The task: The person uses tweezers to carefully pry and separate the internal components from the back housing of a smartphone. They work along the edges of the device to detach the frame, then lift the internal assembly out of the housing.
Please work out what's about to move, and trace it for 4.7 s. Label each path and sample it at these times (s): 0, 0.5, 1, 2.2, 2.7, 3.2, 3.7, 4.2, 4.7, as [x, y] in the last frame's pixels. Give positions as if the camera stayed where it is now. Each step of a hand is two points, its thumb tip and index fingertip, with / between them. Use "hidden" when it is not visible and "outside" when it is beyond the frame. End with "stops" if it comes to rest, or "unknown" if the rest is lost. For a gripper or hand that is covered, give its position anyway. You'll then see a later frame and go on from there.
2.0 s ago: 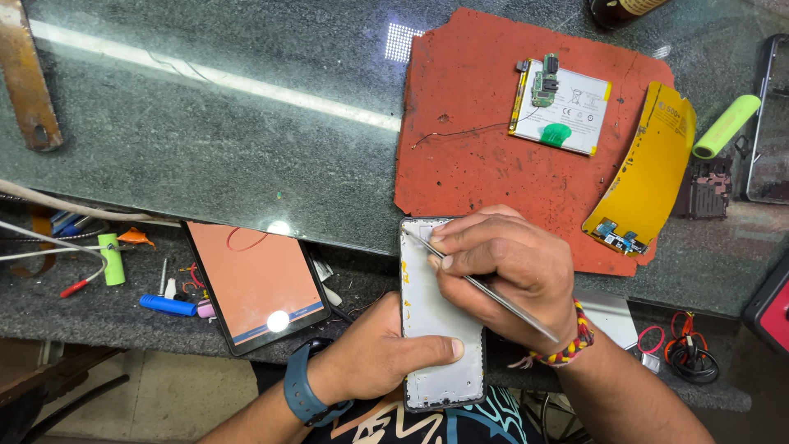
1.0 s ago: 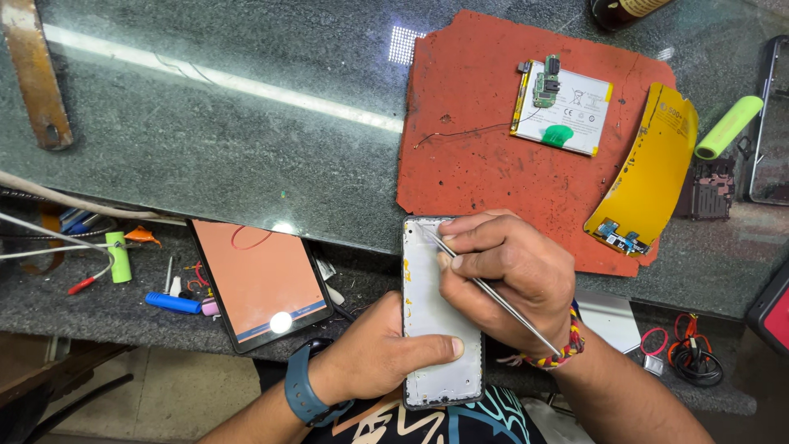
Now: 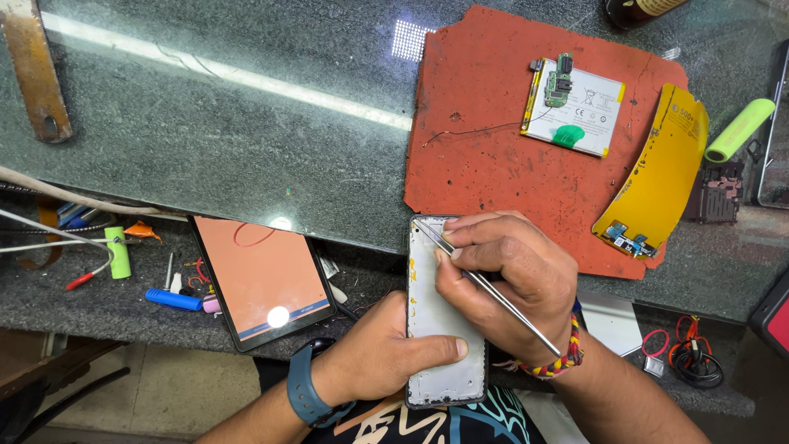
metal tweezers: [487, 287] [479, 297] [493, 310] [595, 345] [499, 311] [500, 314] [506, 312] [484, 316] [502, 320]
right hand: [441, 258]/[461, 258] [431, 263]/[455, 266] [447, 267]/[474, 277] [557, 286]/[552, 281] [460, 297]/[481, 294] [454, 296]/[485, 303] [458, 297]/[491, 306] [442, 298]/[471, 303] [455, 302]/[490, 314]

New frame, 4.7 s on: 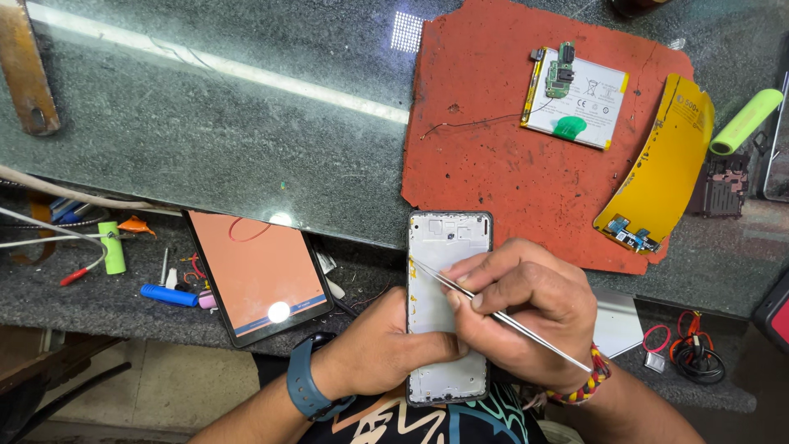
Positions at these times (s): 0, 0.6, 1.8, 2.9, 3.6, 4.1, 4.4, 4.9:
metal tweezers: [501, 316] [501, 318] [491, 316] [500, 322] [503, 320] [494, 297] [497, 312] [516, 312]
right hand: [454, 297]/[489, 310] [456, 295]/[489, 311] [444, 296]/[474, 303] [453, 303]/[487, 315] [454, 300]/[490, 315] [448, 280]/[479, 292] [450, 292]/[485, 306] [462, 302]/[493, 309]

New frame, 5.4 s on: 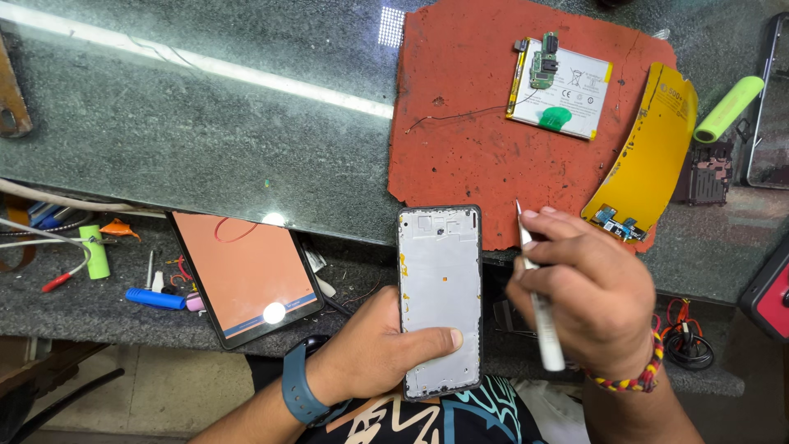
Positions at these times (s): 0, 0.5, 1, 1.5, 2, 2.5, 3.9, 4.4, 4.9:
smartphone frame with silver plate: [440, 301] [440, 296] [418, 259] stops
metal tweezers: [536, 286] [552, 322] [587, 313] [549, 319] [527, 317] [536, 309] [511, 347] [516, 336] [529, 335]
left hand: [455, 338]/[466, 318] [457, 332]/[459, 336] [446, 291]/[452, 291] [447, 290]/[451, 291] [447, 292]/[457, 292] [446, 293]/[455, 289] [451, 290]/[455, 298] [452, 290]/[450, 307] [454, 290]/[452, 307]
right hand: [513, 265]/[531, 272] [544, 317]/[529, 306] [586, 298]/[551, 289] [499, 297]/[513, 294] [476, 278]/[506, 290] [483, 270]/[509, 286] [471, 301]/[501, 318] [470, 283]/[502, 303] [481, 290]/[511, 303]

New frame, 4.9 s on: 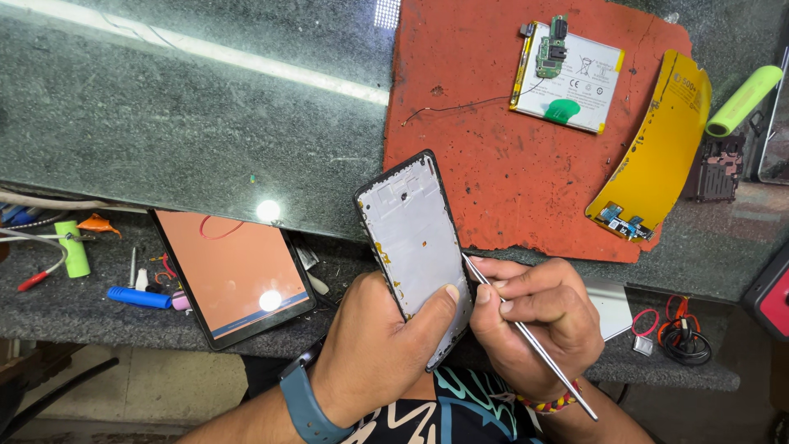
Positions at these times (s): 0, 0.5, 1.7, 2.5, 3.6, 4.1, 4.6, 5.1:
metal tweezers: [528, 335] [527, 329] [543, 369] [530, 381] [515, 391] [511, 382] [512, 389] [534, 374]
right hand: [479, 288]/[509, 302] [476, 278]/[504, 297] [490, 323]/[519, 344] [486, 333]/[513, 351] [473, 342]/[497, 361] [469, 337]/[496, 353] [471, 338]/[498, 357] [497, 308]/[502, 293]

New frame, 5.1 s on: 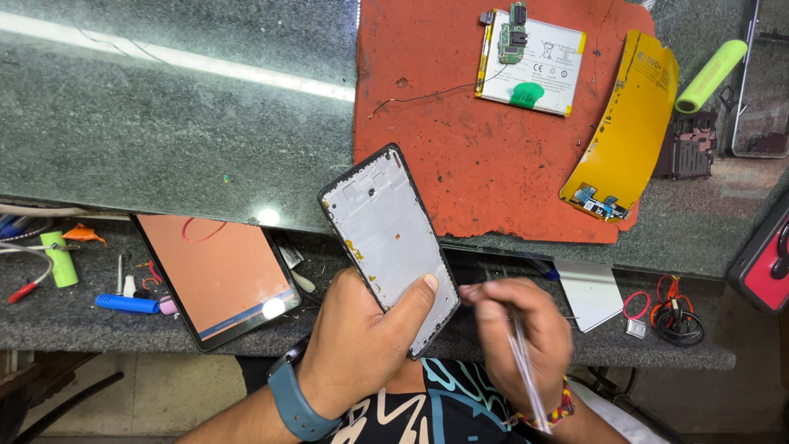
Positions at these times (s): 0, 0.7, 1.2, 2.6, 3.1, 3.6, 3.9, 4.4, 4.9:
smartphone frame with silver plate: [392, 252] [394, 252] [397, 252] [353, 221] [337, 210] [354, 249] [356, 261] stops
metal tweezers: [523, 360] [500, 340] [472, 335] [589, 346] [536, 318] [533, 311] [532, 310] [507, 314] [498, 306]
left hand: [428, 282]/[435, 287] [426, 282]/[432, 289] [430, 286]/[430, 295] [401, 252]/[408, 249] [409, 230]/[415, 230] [424, 247]/[427, 246] stops
right hand: [484, 297]/[487, 282] [453, 286]/[460, 274] [454, 285]/[462, 282] [562, 324]/[564, 323] [480, 278]/[507, 288] [467, 274]/[502, 286] [467, 271]/[503, 285] [460, 264]/[487, 276] [454, 254]/[480, 266]

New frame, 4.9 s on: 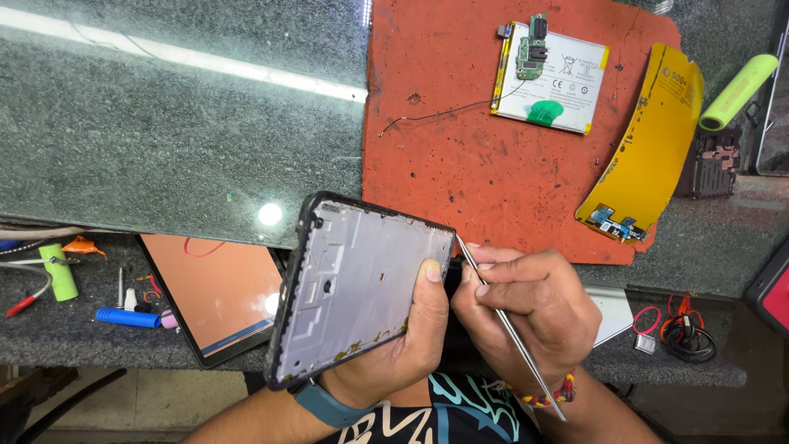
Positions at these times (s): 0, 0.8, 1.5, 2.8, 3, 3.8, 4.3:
smartphone frame with silver plate: [362, 284] [361, 281] [360, 284] [362, 283] [360, 275] [340, 243] [349, 264]
metal tweezers: [508, 327] [539, 330] [540, 324] [502, 319] [513, 321] [508, 313] [544, 308]
left hand: [434, 269]/[439, 266] [432, 268]/[435, 268] [433, 269]/[437, 270] [432, 266]/[440, 262] [431, 264]/[437, 257] [419, 256]/[430, 252] [425, 261]/[434, 259]
right hand: [463, 270]/[489, 285] [472, 285]/[507, 303] [475, 280]/[507, 299] [457, 269]/[480, 284] [461, 275]/[495, 291] [458, 263]/[496, 285] [476, 269]/[509, 283]

